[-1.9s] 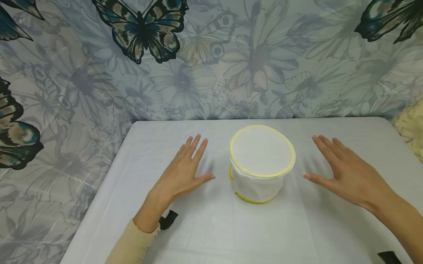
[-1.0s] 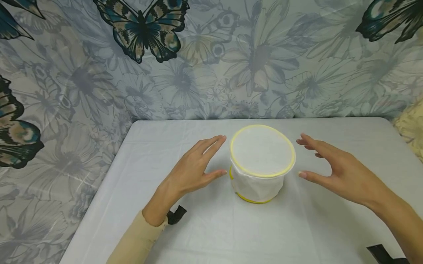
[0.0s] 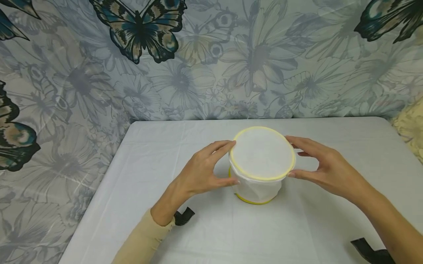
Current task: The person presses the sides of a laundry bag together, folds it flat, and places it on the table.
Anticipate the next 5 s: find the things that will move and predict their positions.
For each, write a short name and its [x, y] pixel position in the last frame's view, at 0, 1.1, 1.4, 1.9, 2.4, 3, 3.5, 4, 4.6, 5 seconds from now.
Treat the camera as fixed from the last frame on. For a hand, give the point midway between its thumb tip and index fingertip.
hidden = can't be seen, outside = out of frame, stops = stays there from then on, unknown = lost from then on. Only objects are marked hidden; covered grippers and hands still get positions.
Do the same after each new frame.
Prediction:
white mesh laundry bag with yellow trim: [261, 164] [261, 166] [260, 167] [259, 169] [258, 171] [257, 172] [256, 173] stops
left hand: [243, 161] [247, 162] [249, 163] [248, 166] [250, 169] [248, 171] [246, 170] [246, 174] [246, 177] [245, 178]
right hand: [293, 158] [290, 162] [287, 163] [286, 166] [282, 169] [280, 171] [279, 172] [281, 175] [278, 176] [276, 177]

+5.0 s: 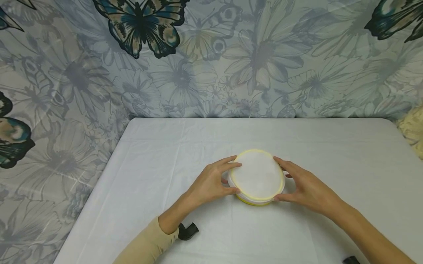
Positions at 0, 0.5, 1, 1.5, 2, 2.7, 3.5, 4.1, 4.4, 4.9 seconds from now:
left hand: [246, 179] [248, 183] [252, 184] [250, 184] [250, 185] [255, 186] [257, 182] stops
right hand: [279, 179] [279, 180] [279, 182] [277, 181] [275, 181] [269, 183] [262, 185] [261, 185] [261, 188] [261, 202]

